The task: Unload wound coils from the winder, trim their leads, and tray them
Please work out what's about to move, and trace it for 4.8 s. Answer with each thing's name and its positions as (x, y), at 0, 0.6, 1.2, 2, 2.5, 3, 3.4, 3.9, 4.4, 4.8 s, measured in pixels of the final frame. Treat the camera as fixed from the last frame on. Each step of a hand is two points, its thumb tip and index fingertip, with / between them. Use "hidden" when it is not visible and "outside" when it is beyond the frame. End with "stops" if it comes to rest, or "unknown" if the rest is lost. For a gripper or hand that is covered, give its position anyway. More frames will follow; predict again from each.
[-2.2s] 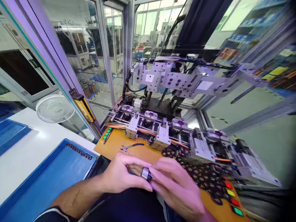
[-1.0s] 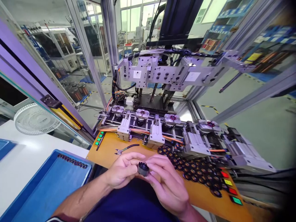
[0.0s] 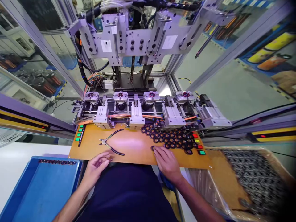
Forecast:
black and green handled wire cutters: (110, 142) (110, 142) (103, 149) (96, 172) (130, 128) (89, 83) (88, 83) (89, 86) (110, 85) (128, 84)
left hand: (108, 160)/(108, 153) (110, 161)/(111, 158) (100, 155)/(106, 147) (96, 183)/(109, 171) (106, 154)/(109, 158) unknown
right hand: (158, 156)/(152, 150) (121, 157)/(121, 142) (111, 152)/(107, 145) (109, 165)/(99, 179) (135, 135)/(128, 130) (83, 85)/(90, 90) (86, 88)/(87, 90) (87, 89)/(89, 93) unknown

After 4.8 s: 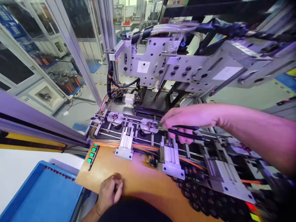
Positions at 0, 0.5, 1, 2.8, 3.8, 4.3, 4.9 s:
black and green handled wire cutters: (175, 129) (173, 130) (236, 139) outside (271, 213) (143, 178) (146, 183)
right hand: (164, 128)/(170, 136) (161, 128)/(167, 136) (217, 142)/(231, 149) outside outside/(264, 217) (145, 188)/(142, 186) (160, 151)/(154, 143)

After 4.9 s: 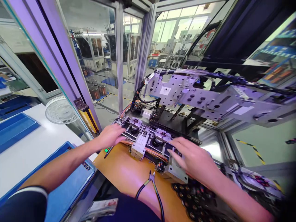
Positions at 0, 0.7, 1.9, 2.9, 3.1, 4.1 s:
copper-wound stator coil: (135, 121) (137, 122) (126, 165) stops
copper-wound stator coil: (163, 133) (161, 133) (131, 168) stops
copper-wound stator coil: (200, 152) (200, 152) (200, 152) (208, 164) (121, 174) (125, 170)
copper-wound stator coil: (261, 181) (261, 181) (261, 181) (282, 204) (225, 193) (129, 174)
left hand: (125, 140)/(125, 135) (138, 124)/(138, 121) (186, 167)/(186, 160) (215, 177)/(210, 173) (124, 178)/(124, 180) (130, 183)/(132, 168)
right hand: (170, 151)/(167, 145) (161, 139)/(161, 137) (283, 198)/(273, 185) (279, 215)/(272, 211) (161, 205)/(158, 205) outside

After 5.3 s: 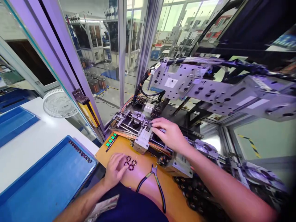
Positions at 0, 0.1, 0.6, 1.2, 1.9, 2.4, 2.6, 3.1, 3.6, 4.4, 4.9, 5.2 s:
black unwound stator core: (150, 125) (144, 115) (139, 114) stops
black unwound stator core: hidden hidden hidden hidden hidden (195, 208) (197, 211) (167, 193) (176, 143) (169, 128) stops
left hand: (127, 165)/(126, 155) (125, 164)/(123, 154) (125, 163)/(124, 154) (125, 163)/(124, 153) (138, 127)/(139, 118) (144, 132)/(144, 117) (146, 166)/(150, 153) (168, 204)/(170, 188) (137, 166)/(138, 154) (125, 161)/(124, 152) stops
right hand: (152, 128)/(151, 129) (145, 118)/(145, 119) (140, 116)/(138, 116) (140, 115)/(140, 117) (163, 187)/(157, 173) (195, 215)/(193, 207) (195, 211)/(189, 208) (171, 200)/(167, 197) (178, 149)/(174, 148) (170, 129)/(168, 131) (178, 137)/(166, 131) (208, 169)/(204, 152)

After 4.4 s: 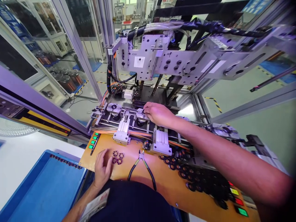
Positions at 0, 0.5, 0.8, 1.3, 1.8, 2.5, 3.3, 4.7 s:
black unwound stator core: hidden hidden hidden (180, 174) (164, 198) (191, 120) (189, 122) (198, 127)
left hand: (111, 158)/(108, 150) (111, 158)/(108, 151) (109, 159)/(107, 151) (129, 167)/(131, 162) (164, 202)/(165, 184) (120, 169)/(119, 161) (125, 170)/(125, 163) (177, 205)/(177, 182)
right hand: (145, 113)/(145, 116) (154, 119)/(143, 116) (180, 145)/(174, 131) (176, 174)/(171, 172) (163, 200)/(159, 199) (189, 122)/(182, 122) (197, 128)/(183, 123) (198, 198)/(193, 199)

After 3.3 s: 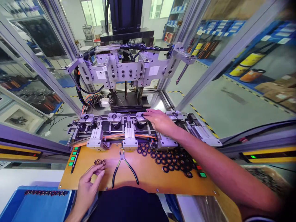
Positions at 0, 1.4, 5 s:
copper-wound stator coil: (96, 169) (96, 169) (77, 185)
left hand: (103, 173)/(103, 167) (137, 183)/(137, 165) (82, 189)/(69, 181)
right hand: (152, 119)/(143, 117) (149, 171)/(145, 173) unknown

